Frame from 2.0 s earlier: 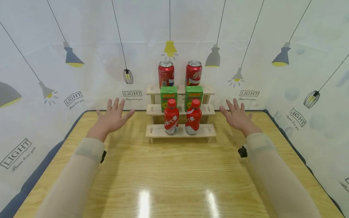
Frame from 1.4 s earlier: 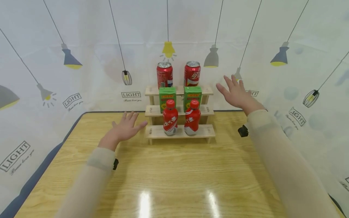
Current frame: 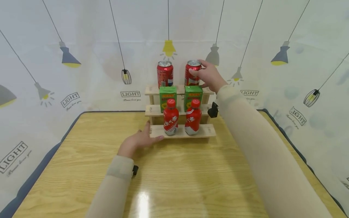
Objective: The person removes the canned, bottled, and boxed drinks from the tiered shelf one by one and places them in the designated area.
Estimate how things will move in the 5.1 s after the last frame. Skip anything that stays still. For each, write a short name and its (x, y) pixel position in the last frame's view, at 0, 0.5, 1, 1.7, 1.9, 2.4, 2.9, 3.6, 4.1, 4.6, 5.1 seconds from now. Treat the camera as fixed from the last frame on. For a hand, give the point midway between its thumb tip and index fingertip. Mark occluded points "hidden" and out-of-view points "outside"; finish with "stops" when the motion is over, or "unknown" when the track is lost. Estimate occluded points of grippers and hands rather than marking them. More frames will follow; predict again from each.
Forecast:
red cola can: (193, 73) (205, 75) (226, 76) (237, 108) (235, 110) (233, 110) (234, 111) (233, 112) (233, 112) (233, 112) hidden
right hand: (193, 67) (204, 67) (225, 68) (237, 99) (234, 101) (233, 102) (233, 103) (232, 88) (222, 73) (202, 62) (180, 54)

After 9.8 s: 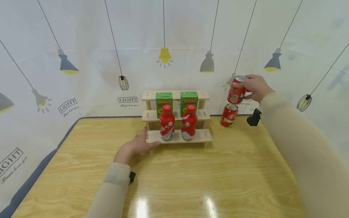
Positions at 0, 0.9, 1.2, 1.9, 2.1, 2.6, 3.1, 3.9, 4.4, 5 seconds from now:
red cola can: (237, 90) (251, 107) (250, 112) (249, 115) (249, 116) (247, 113) stops
right hand: (235, 81) (251, 98) (250, 103) (250, 107) (251, 106) (251, 94) (223, 78) (190, 94) stops

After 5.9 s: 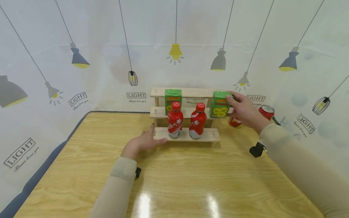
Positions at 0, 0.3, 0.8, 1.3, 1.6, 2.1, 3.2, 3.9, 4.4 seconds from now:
green drink carton: (220, 104) (232, 107) (258, 117) (268, 129) (268, 130) (265, 131) (265, 130) (268, 130) (270, 131)
right hand: (222, 94) (235, 97) (260, 107) (270, 117) stops

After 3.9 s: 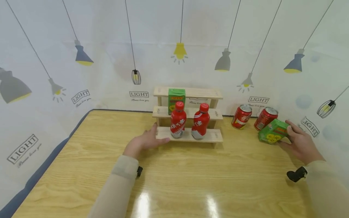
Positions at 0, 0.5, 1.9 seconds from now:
green drink carton: (271, 132) (273, 133) (265, 142)

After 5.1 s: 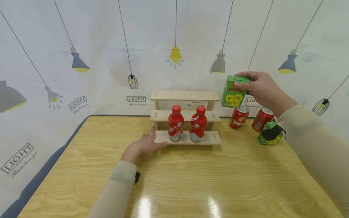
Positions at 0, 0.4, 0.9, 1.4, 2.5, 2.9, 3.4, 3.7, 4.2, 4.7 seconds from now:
green drink carton: hidden (245, 108) (247, 122) (245, 131) stops

